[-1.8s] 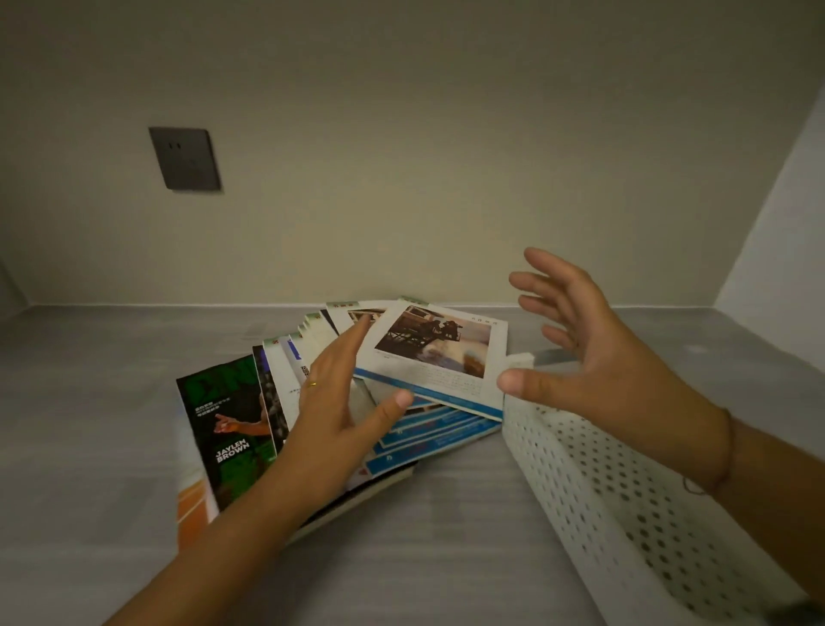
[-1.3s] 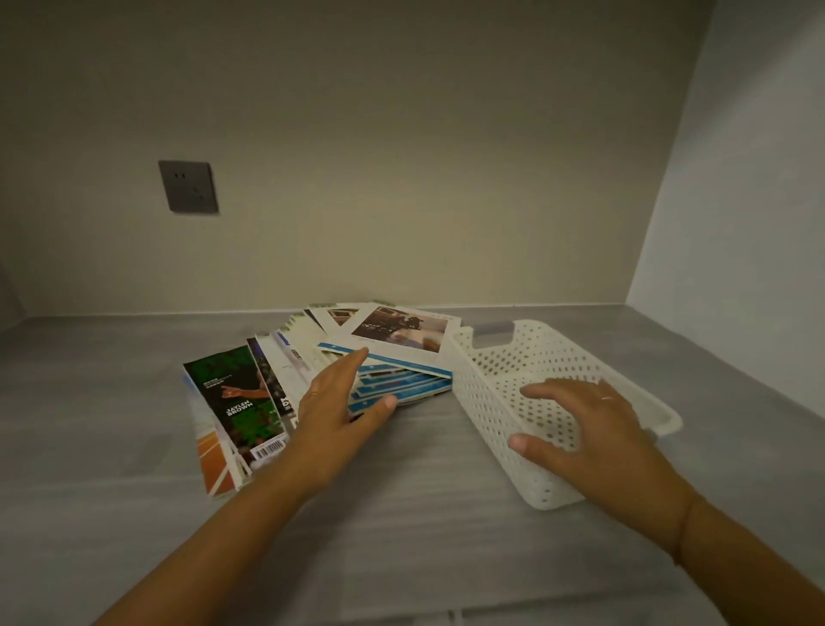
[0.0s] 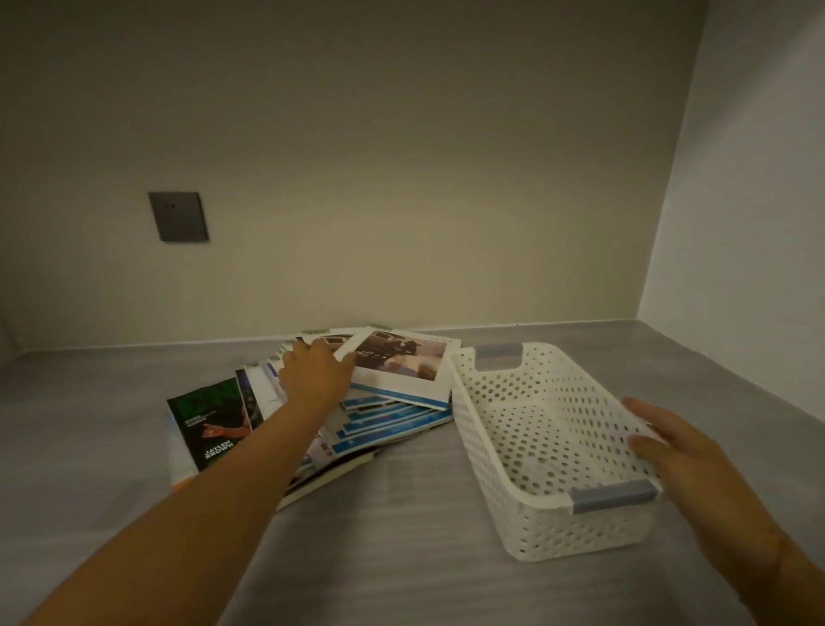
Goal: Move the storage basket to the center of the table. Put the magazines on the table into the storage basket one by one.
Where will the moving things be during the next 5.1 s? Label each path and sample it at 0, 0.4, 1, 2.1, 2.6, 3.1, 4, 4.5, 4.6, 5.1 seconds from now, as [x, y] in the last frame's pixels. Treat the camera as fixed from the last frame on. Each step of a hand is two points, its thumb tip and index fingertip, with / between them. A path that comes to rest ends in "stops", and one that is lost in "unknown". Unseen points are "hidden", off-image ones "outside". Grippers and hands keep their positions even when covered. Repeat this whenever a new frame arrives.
white perforated storage basket: [544, 445] [547, 445] [553, 462] stops
magazine with green mountain cover: [400, 364] [396, 367] [394, 368] [606, 275] [645, 364] [638, 351] [629, 346] [601, 362] [600, 372] [629, 345]
magazine with green mountain cover: [333, 341] [333, 341] [333, 341] [333, 341] [333, 341] [376, 361] [372, 371] [401, 398] [401, 397] [395, 407]
left hand: [350, 352]/[322, 351] [353, 366]/[317, 372] [342, 353]/[341, 346] [479, 405]/[456, 365] [485, 406]/[471, 367] [357, 372]/[336, 357] [315, 372]/[307, 361] [340, 384]/[332, 400] [344, 376]/[338, 389] [353, 379]/[350, 378]
right hand: [632, 431]/[618, 400] [625, 431]/[617, 406] [605, 425]/[614, 391] [604, 280]/[595, 256] [638, 411]/[635, 384] [632, 407]/[632, 375] [634, 404]/[624, 371] [657, 379]/[640, 361] [664, 376]/[642, 368] [658, 372]/[654, 360]

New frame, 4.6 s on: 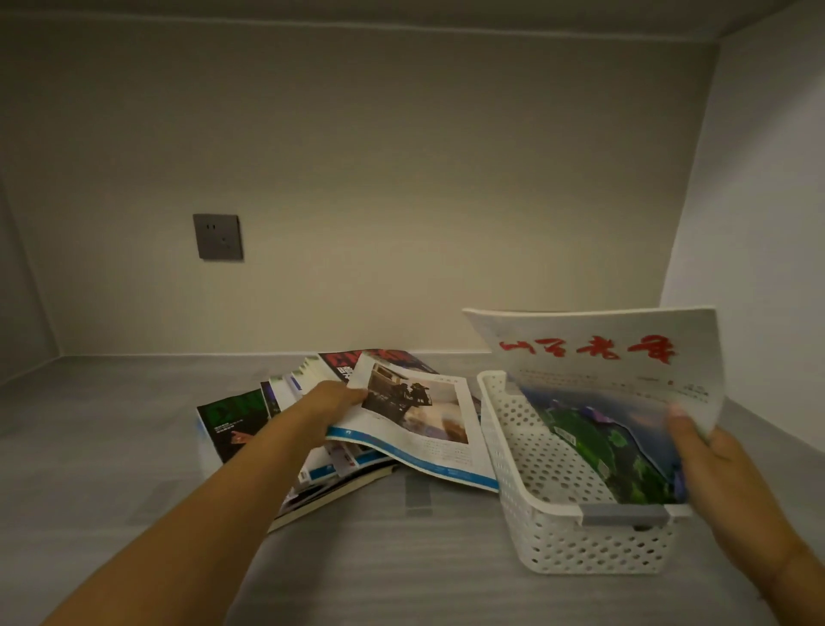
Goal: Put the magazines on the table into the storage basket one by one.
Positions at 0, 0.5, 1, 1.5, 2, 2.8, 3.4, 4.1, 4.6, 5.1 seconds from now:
magazine with green mountain cover: [612, 398] [643, 373] [643, 372] [649, 379] [674, 354] [769, 315] [793, 326] [757, 318] [774, 321] [772, 315]
magazine with green mountain cover: [415, 416] [412, 426] [415, 362] [475, 284] [580, 356] [656, 356] [673, 365] [655, 361] [664, 364] [657, 369]
left hand: [367, 391]/[359, 403] [375, 394]/[371, 393] [362, 344]/[373, 331] [452, 310]/[441, 282] [584, 377]/[583, 348] [660, 471]/[702, 413] [656, 486]/[707, 410] [659, 458]/[672, 387] [694, 471]/[693, 418] [599, 316]/[588, 322]
right hand: [674, 400]/[653, 394] [668, 397]/[664, 386] [666, 393]/[662, 375] [672, 395]/[649, 383] [674, 396]/[652, 372] [668, 403]/[664, 354] [716, 383]/[683, 349] [700, 375]/[674, 340] [701, 382]/[686, 347] [704, 378]/[682, 354]

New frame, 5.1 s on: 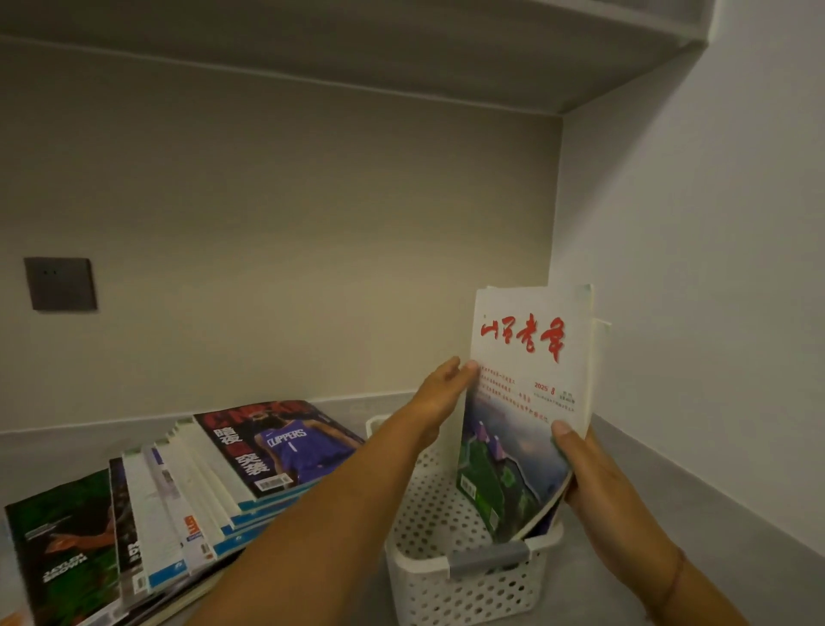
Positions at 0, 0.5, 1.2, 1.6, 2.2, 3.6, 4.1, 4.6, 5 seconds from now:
magazine with green mountain cover: [526, 407] [525, 404] [515, 413] [524, 411] [523, 411] [527, 419] [525, 421] [544, 401] hidden
NBA magazine with Clippers jersey back: [281, 444] [281, 444] [281, 444] [281, 444] [270, 456] [248, 418] [374, 357] [514, 389] [506, 412]
left hand: [476, 358]/[470, 362] [467, 351]/[474, 345] [465, 366]/[488, 369] [432, 368]/[431, 367] [219, 473]/[195, 484] [206, 410]/[217, 410] [371, 390]/[353, 360] [494, 444]/[486, 400] [516, 466]/[519, 426]
right hand: [552, 419]/[536, 394] [546, 419]/[532, 398] [534, 432]/[523, 414] [537, 428]/[533, 410] [530, 424]/[528, 424] [530, 449]/[518, 429] [521, 444]/[516, 418] [521, 419]/[491, 406] [508, 429]/[495, 400]

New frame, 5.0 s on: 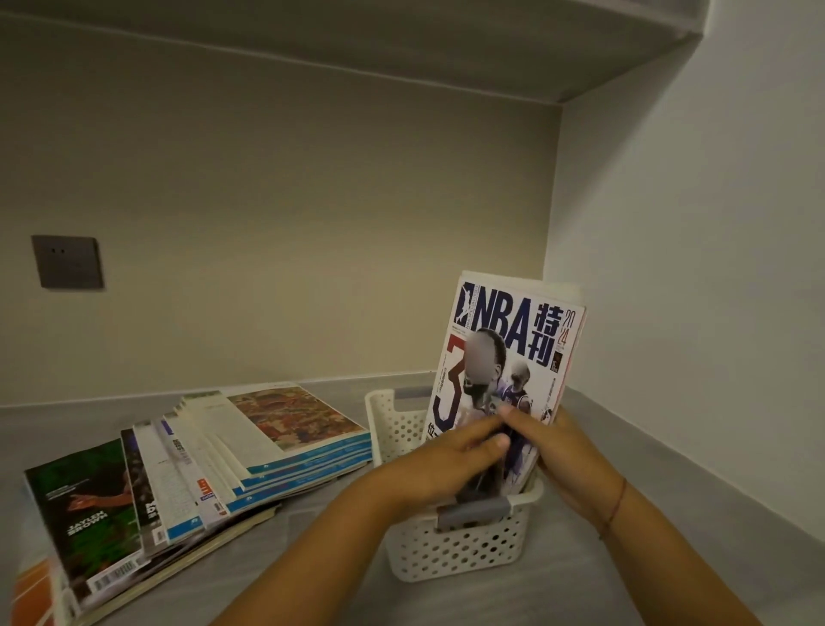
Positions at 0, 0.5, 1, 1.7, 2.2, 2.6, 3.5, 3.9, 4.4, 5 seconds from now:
magazine with pink and white cover: [277, 423] [277, 423] [277, 423] [261, 432] [282, 437] [266, 415] [392, 359] [450, 355] [504, 384] [494, 388]
left hand: [508, 429]/[512, 396] [478, 401]/[491, 431] [362, 364]/[367, 369] [235, 440]/[189, 446] [235, 427]/[227, 442] [217, 393]/[227, 395] [375, 384]/[378, 378] [460, 363]/[447, 335] [519, 391]/[520, 378] [343, 382]/[330, 371]
right hand: [502, 397]/[490, 372] [495, 412]/[496, 383] [505, 409]/[499, 380] [518, 417]/[513, 389] [509, 410]/[504, 391] [510, 412]/[503, 393] [505, 408]/[503, 383] [516, 395]/[504, 364] [502, 395]/[500, 363] [501, 415]/[500, 383]

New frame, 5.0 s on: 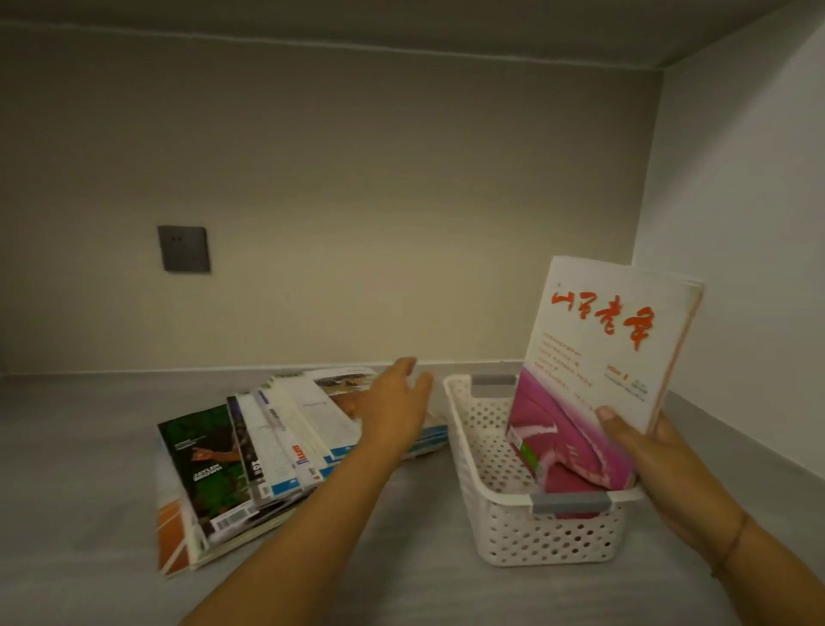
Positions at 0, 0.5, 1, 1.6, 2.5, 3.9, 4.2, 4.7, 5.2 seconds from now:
magazine with dark autumn landscape cover: [342, 403] [349, 412] [359, 421] [355, 392] [475, 332] [576, 380] stops
magazine with purple night scene cover: hidden hidden hidden hidden [358, 418] [358, 418] [358, 418] [328, 430] [347, 405]
left hand: [427, 364]/[412, 353] [334, 414]/[279, 407] [308, 405]/[301, 417] [319, 348]/[328, 356] [494, 373]/[482, 333] [362, 370]/[345, 363] [321, 417]/[253, 419] [282, 424]/[257, 420] [302, 390]/[304, 388]

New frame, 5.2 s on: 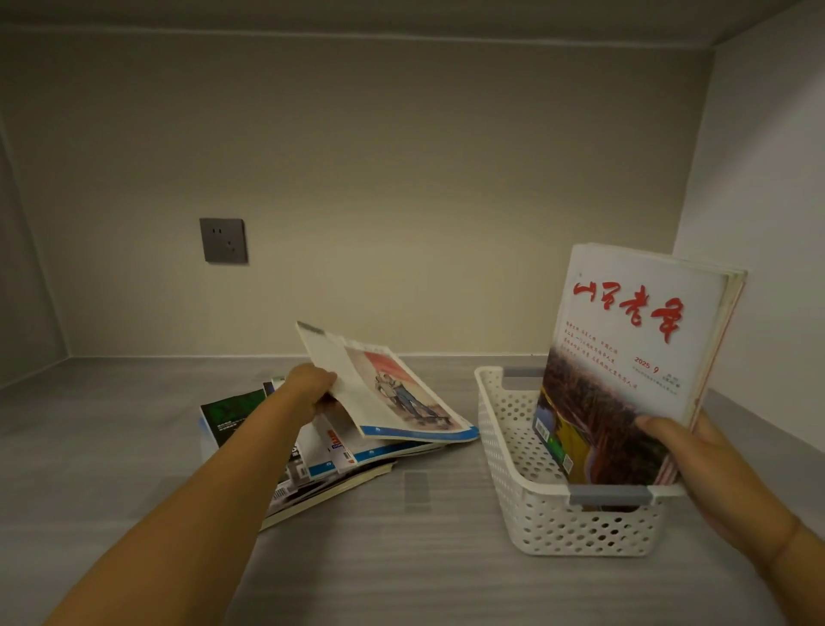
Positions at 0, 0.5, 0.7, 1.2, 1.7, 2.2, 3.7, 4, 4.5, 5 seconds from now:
magazine with dark autumn landscape cover: [627, 368] [625, 370] [630, 368] [631, 361] [648, 358] hidden hidden hidden hidden hidden
magazine with purple night scene cover: [387, 390] [441, 261] [498, 314] [564, 316] [584, 338] [618, 357] [638, 367] [639, 367] [627, 366] [629, 367]
magazine with orange landscape back cover: [393, 407] [393, 407] [393, 407] [393, 407] [393, 407] [393, 407] [382, 413] [368, 431] [421, 435] [386, 322]
left hand: [334, 377]/[336, 375] [397, 252]/[406, 258] [468, 297]/[464, 288] [556, 309]/[531, 266] [620, 367]/[578, 311] [665, 417]/[617, 354] [362, 410]/[293, 400] [333, 431]/[301, 419] [368, 407]/[367, 415] [385, 297]/[390, 297]
right hand: [632, 415]/[634, 372] [627, 413]/[628, 371] [626, 413]/[629, 370] [639, 397]/[630, 359] [641, 396]/[623, 357] [668, 376]/[620, 350] [639, 409]/[638, 370] [637, 410]/[637, 368] [632, 412]/[630, 372] [628, 409]/[631, 371]

